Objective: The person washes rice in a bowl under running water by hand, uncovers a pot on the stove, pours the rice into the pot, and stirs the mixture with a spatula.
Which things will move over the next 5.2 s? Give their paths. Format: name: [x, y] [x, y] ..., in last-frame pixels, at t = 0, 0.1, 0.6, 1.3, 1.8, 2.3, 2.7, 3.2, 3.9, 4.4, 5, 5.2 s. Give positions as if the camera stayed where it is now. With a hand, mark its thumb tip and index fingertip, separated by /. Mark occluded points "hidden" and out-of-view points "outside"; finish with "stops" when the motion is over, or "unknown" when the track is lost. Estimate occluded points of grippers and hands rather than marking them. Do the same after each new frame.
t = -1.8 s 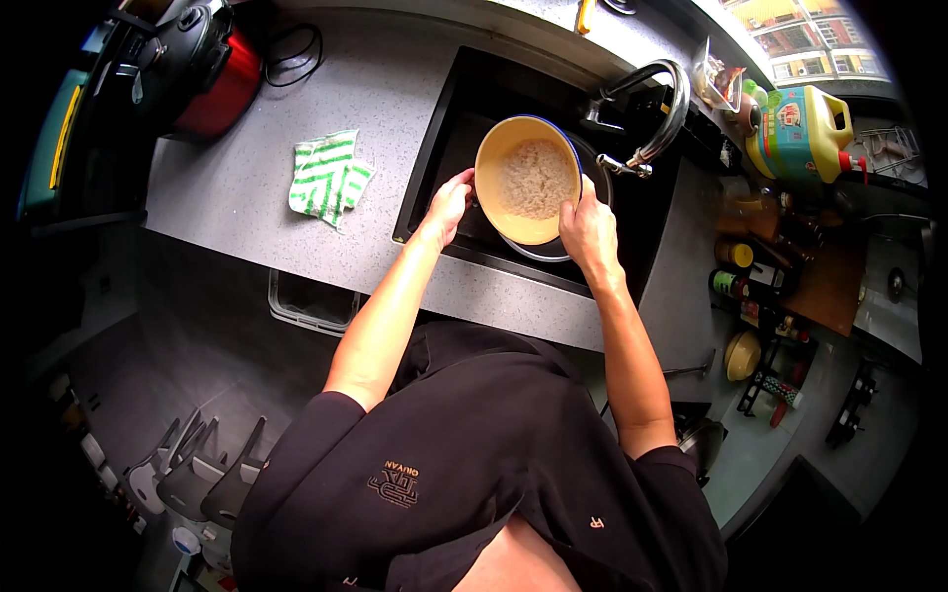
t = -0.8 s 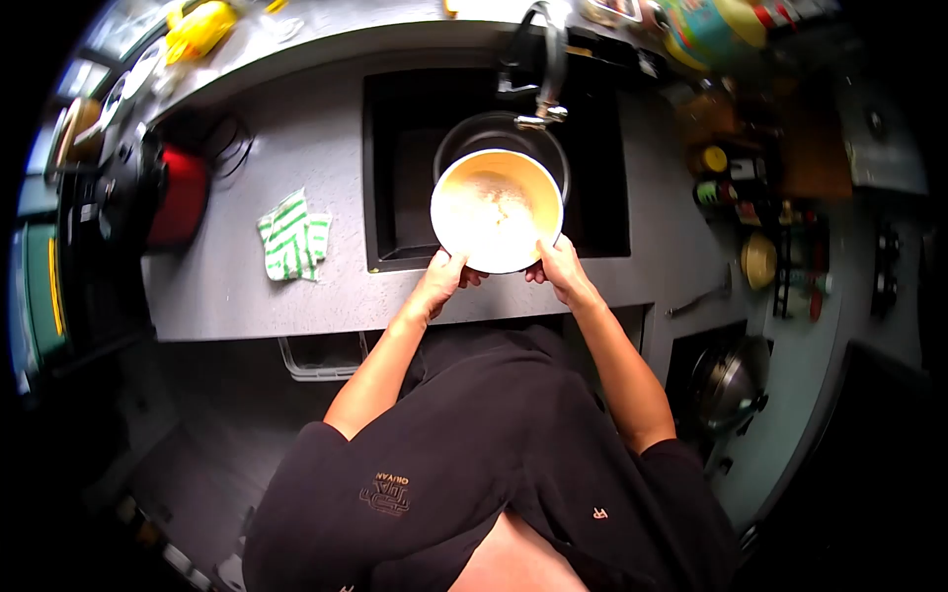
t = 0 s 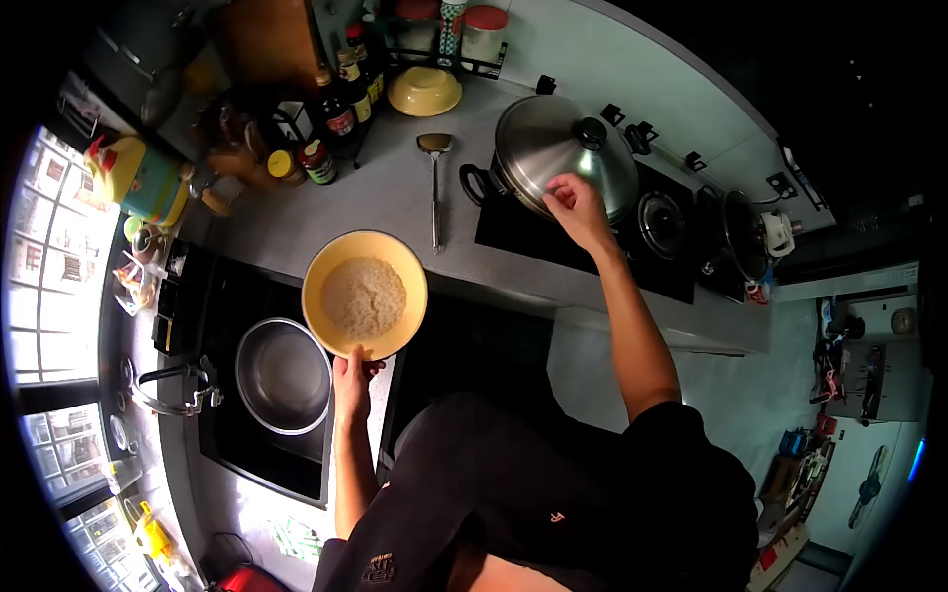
yellow enamel bowl with blue rim: [364, 296] [388, 275] [477, 214] [462, 165] [503, 146] [562, 124] [580, 130] [585, 127] [555, 142] [540, 127] [503, 88] [484, 105]
steel domed lid with black knob: [566, 157] [566, 157] [566, 157] [594, 145] [708, 162] [711, 153] [710, 150] [707, 142] [680, 139] [685, 134] [696, 126] [696, 126]
left hand: [357, 344]/[367, 344] [376, 321]/[387, 323] [445, 251]/[458, 266] [423, 198]/[431, 221] [470, 174]/[479, 195] [531, 139]/[522, 101] [539, 148]/[550, 106] [548, 146]/[553, 103] [534, 162]/[540, 177] [517, 157]/[528, 168] [462, 116]/[472, 129] [446, 135]/[453, 146]
right hand: [544, 200]/[547, 188] [541, 202]/[541, 190] [562, 180]/[564, 163] [630, 133]/[636, 120] [738, 181]/[739, 176] [736, 173]/[736, 171] [728, 172]/[729, 170] [719, 160]/[725, 163] [687, 147]/[701, 150] [685, 148]/[694, 152] [455, 291]/[451, 268] [425, 244]/[438, 211]

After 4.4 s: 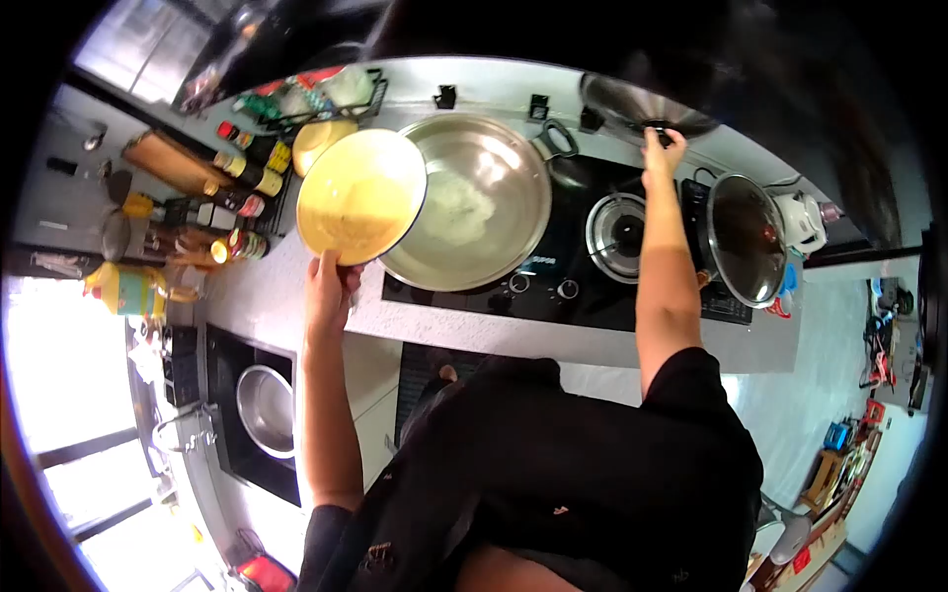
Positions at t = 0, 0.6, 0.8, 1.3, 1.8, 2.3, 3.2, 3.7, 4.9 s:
yellow enamel bowl with blue rim: [361, 197] [278, 196] [270, 221] [219, 230] [285, 191] [367, 189] [449, 209] [424, 193] [381, 177]
metal spatula: [334, 207] [334, 207] [334, 207] [268, 300] [482, 210] [498, 224] [477, 191] [518, 181] [502, 209]
left hand: [333, 248]/[353, 253] [248, 249]/[265, 252] [244, 269]/[259, 270] [200, 279]/[214, 280] [258, 233]/[268, 234] [336, 223]/[326, 217] [397, 217]/[405, 225] [377, 208]/[368, 199] [345, 196]/[334, 177]
right hand: [646, 129]/[664, 131] [340, 365]/[340, 340] [338, 306]/[343, 274] [305, 332]/[304, 311] [512, 282]/[515, 281] [537, 265]/[538, 275] [530, 255]/[534, 250] [568, 255]/[571, 243] [548, 264]/[541, 267]

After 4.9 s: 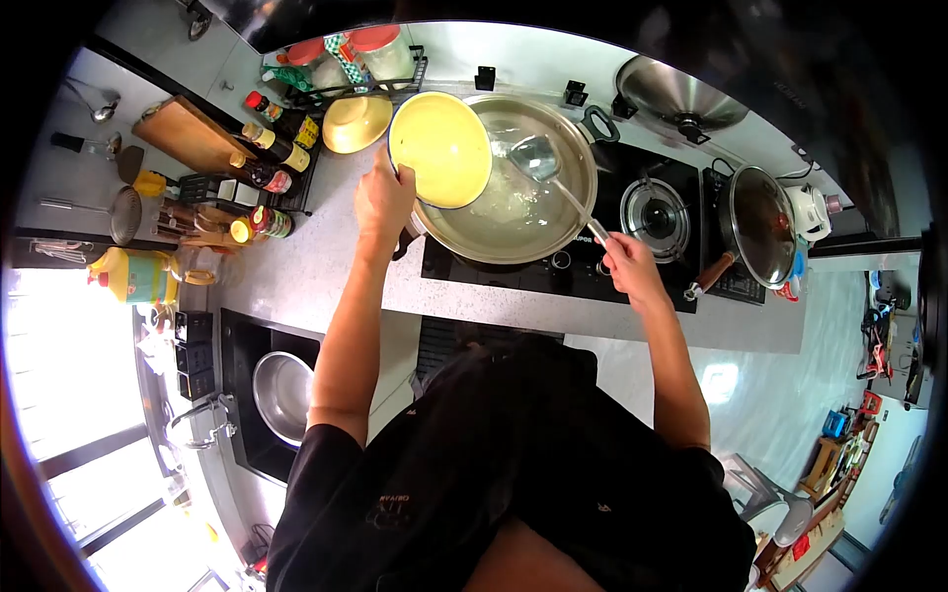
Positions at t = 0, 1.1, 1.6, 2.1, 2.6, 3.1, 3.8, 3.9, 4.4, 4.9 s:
yellow enamel bowl with blue rim: [440, 149] [478, 145] [451, 121] [450, 156] [494, 173] [483, 153] [467, 203] [466, 197] [465, 147] [467, 111]
metal spatula: [561, 186] [591, 184] [560, 196] [556, 176] [552, 160] [564, 120] [601, 144] [606, 145] [580, 173] [568, 191]
left hand: [403, 167]/[389, 147] [423, 161]/[440, 118] [398, 155]/[385, 122] [413, 181]/[408, 179] [443, 191]/[445, 194] [446, 197]/[446, 194] [416, 174]/[407, 185] [416, 164]/[406, 175] [456, 117]/[456, 113] [414, 113]/[420, 74]
right hand: [605, 240]/[596, 243] [628, 255]/[631, 242] [591, 243]/[594, 240] [612, 236]/[601, 238] [606, 228]/[607, 212] [576, 201]/[577, 200] [619, 223]/[620, 219] [622, 225]/[624, 221] [612, 243]/[615, 241] [597, 241]/[601, 244]

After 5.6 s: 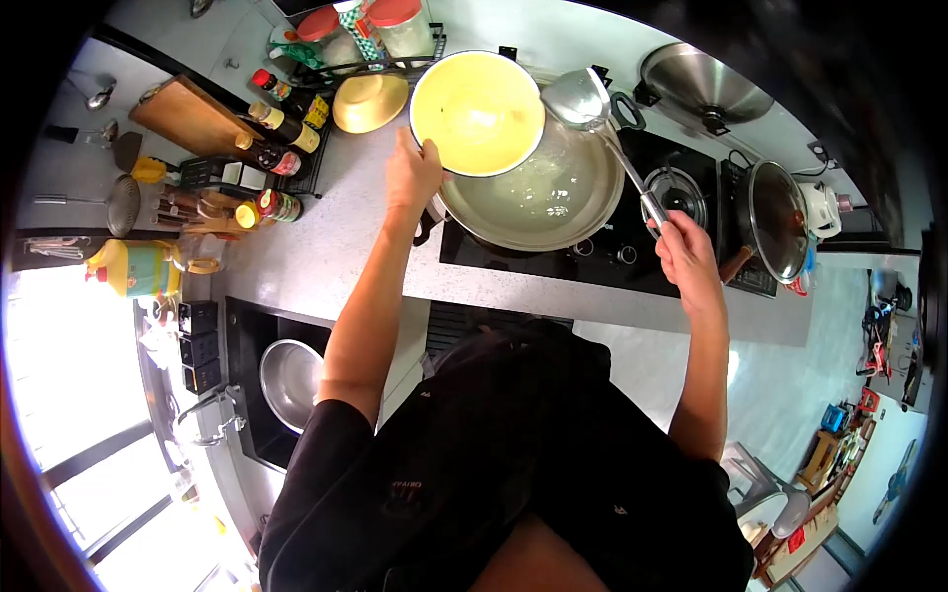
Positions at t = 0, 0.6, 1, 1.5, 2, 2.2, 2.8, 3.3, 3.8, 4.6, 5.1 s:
yellow enamel bowl with blue rim: [477, 114] [496, 117] [451, 99] [443, 132] [524, 155] [525, 154] [508, 122] [501, 113] [505, 90] [479, 168] [488, 172]
metal spatula: [612, 145] [621, 134] [600, 175] [578, 174] [581, 154] [601, 146] [643, 129] [644, 143] [600, 176] [578, 156] [575, 140]
left hand: [430, 141]/[422, 140] [452, 149]/[444, 141] [407, 135]/[418, 134] [391, 138]/[383, 145] [466, 148]/[469, 167] [466, 149]/[467, 165] [455, 137]/[454, 142] [452, 117]/[463, 87] [445, 105]/[461, 69] [430, 136]/[436, 139] [447, 132]/[450, 141]
right hand: [663, 223]/[650, 227] [663, 232]/[661, 225] [635, 233]/[635, 236] [622, 230]/[612, 237] [638, 225]/[633, 232] [652, 227]/[653, 223] [688, 229]/[684, 216] [680, 232]/[677, 223] [634, 233]/[634, 235] [640, 224]/[625, 228] [631, 224]/[631, 213]

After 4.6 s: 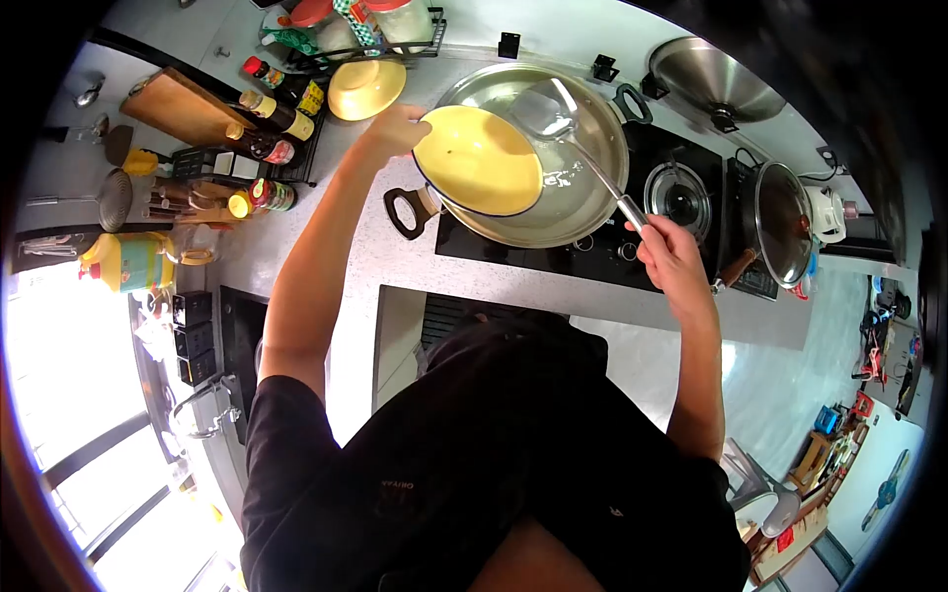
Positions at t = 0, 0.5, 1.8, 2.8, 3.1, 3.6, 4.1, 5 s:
yellow enamel bowl with blue rim: [477, 160] [486, 164] [443, 91] [363, 121] [361, 143] [372, 142] [390, 147] [395, 156]
metal spatula: [581, 152] [579, 136] [603, 227] [538, 164] [532, 147] [536, 162] [566, 199] [556, 166]
left hand: [426, 126]/[433, 129] [444, 122]/[447, 131] [380, 112]/[371, 83] [313, 173]/[303, 156] [311, 188]/[305, 170] [318, 187]/[308, 164] [336, 184]/[325, 161] [342, 194]/[326, 168]
right hand: [643, 227]/[628, 230] [634, 227]/[635, 215] [648, 267]/[653, 254] [578, 208]/[587, 194] [570, 190]/[579, 177] [581, 204]/[585, 190] [612, 239]/[615, 224] [594, 205]/[601, 192]

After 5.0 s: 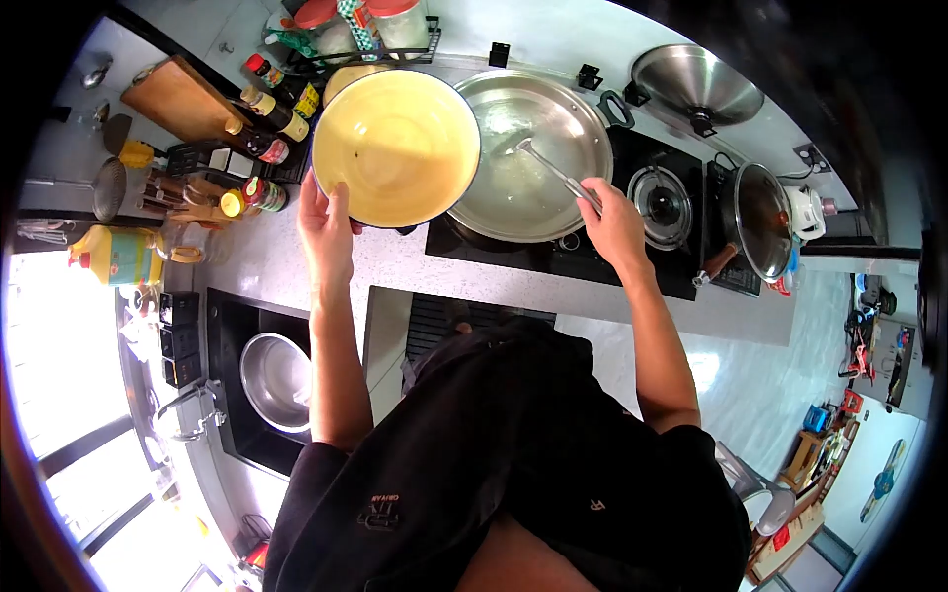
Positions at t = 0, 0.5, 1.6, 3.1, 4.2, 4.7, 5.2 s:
yellow enamel bowl with blue rim: [396, 148] [403, 146] [481, 158] [546, 108] [446, 98] [478, 119] [481, 124]
metal spatula: [545, 163] [563, 167] [562, 159] [593, 169] [569, 176] [555, 163] [594, 143]
left hand: [343, 182]/[328, 158] [351, 175]/[338, 154] [432, 155]/[438, 153] [481, 118]/[533, 109] [404, 146]/[393, 129] [443, 144]/[428, 123] [437, 146]/[423, 117]
right hand: [582, 199]/[588, 187] [616, 213]/[612, 217] [623, 213]/[609, 228] [626, 222]/[627, 222] [615, 229]/[600, 237] [616, 227]/[598, 234] [636, 231]/[641, 219]

